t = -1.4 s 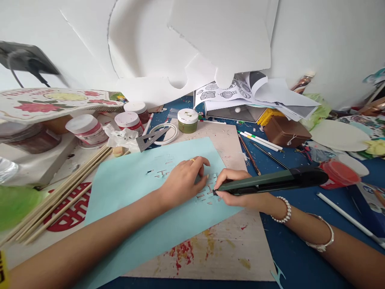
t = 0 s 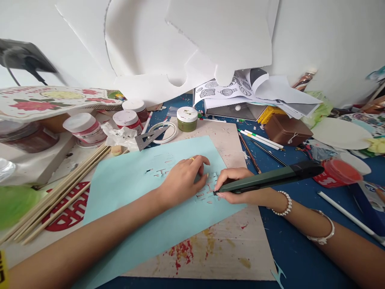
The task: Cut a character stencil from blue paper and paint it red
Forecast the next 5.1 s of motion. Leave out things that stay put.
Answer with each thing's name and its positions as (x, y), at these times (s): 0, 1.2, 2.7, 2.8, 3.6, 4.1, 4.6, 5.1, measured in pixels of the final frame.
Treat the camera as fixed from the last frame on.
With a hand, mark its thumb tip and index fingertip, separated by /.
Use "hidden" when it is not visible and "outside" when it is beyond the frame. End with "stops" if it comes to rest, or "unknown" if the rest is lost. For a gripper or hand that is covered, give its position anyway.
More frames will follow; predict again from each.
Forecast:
green and black utility knife: (269, 178) (272, 177) (287, 168) (286, 171) (287, 177) (281, 169) (277, 183) (269, 181)
left hand: (203, 175)/(208, 168) (203, 175)/(209, 169) (204, 176)/(208, 169) (204, 176)/(208, 168) (204, 175)/(208, 168) (215, 205)/(208, 164) (210, 222)/(218, 169) (210, 223)/(219, 169)
right hand: (221, 195)/(217, 193) (220, 191)/(220, 186) (232, 182)/(235, 181) (230, 184)/(233, 183) (230, 188)/(232, 188) (230, 183)/(232, 180) (227, 202)/(222, 198) (225, 208)/(221, 204)

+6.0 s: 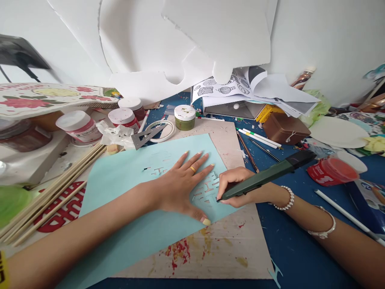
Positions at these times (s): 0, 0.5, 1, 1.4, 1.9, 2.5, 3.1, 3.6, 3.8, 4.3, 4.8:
green and black utility knife: (266, 176) (268, 169) (270, 168) (271, 169) (269, 169) (270, 169) (287, 165) (285, 178) (285, 178) (285, 178) (284, 175)
right hand: (223, 203)/(219, 201) (228, 198)/(224, 195) (229, 196)/(226, 192) (230, 198)/(226, 195) (230, 200)/(226, 195) (230, 199)/(227, 196) (229, 179)/(227, 176) (229, 186)/(229, 187) stops

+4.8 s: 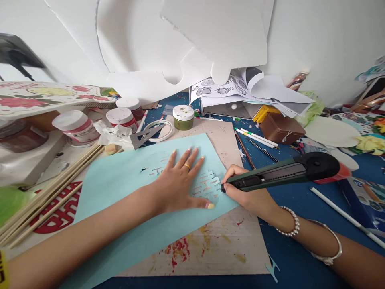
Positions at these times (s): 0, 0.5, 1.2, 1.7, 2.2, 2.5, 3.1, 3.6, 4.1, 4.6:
green and black utility knife: (280, 173) (282, 175) (280, 170) (280, 171) (279, 171) (278, 170) (284, 168) (265, 181) (262, 182) (265, 179)
right hand: (228, 186)/(226, 186) (228, 186)/(226, 186) (228, 186)/(226, 186) (229, 187)/(225, 186) (228, 188)/(225, 187) (229, 188)/(225, 186) (226, 182)/(226, 182) (214, 193)/(209, 193) (212, 197)/(207, 196) (213, 194)/(208, 194)

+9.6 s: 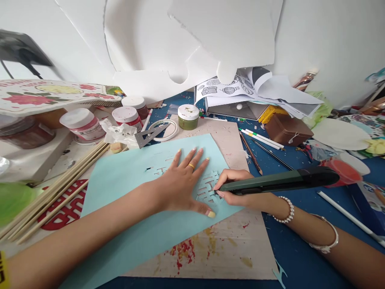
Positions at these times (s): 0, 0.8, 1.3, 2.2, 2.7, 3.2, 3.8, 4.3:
green and black utility knife: (277, 181) (280, 182) (277, 181) (281, 182) (282, 181) (282, 181) (272, 176) (271, 175)
right hand: (220, 194)/(217, 192) (222, 193)/(219, 191) (221, 194)/(218, 191) (225, 190)/(221, 190) (223, 189)/(221, 189) (224, 189)/(224, 189) (223, 192)/(218, 191) (221, 195)/(217, 194)

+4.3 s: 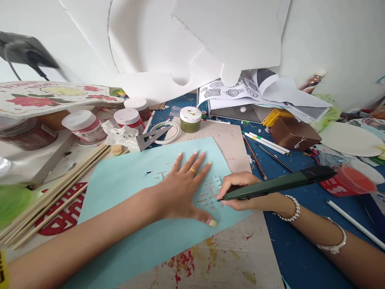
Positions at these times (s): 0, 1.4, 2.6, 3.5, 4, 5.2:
green and black utility knife: (277, 184) (277, 185) (285, 164) (289, 190) (287, 193) (285, 194)
left hand: (218, 225)/(212, 164) (218, 225)/(213, 165) (179, 160)/(176, 146) (213, 189)/(219, 168) (215, 192)/(220, 168) (214, 192)/(221, 169)
right hand: (224, 202)/(219, 202) (225, 204)/(219, 204) (232, 171)/(231, 170) (229, 194)/(226, 194) (226, 197)/(224, 197) (226, 197)/(225, 197)

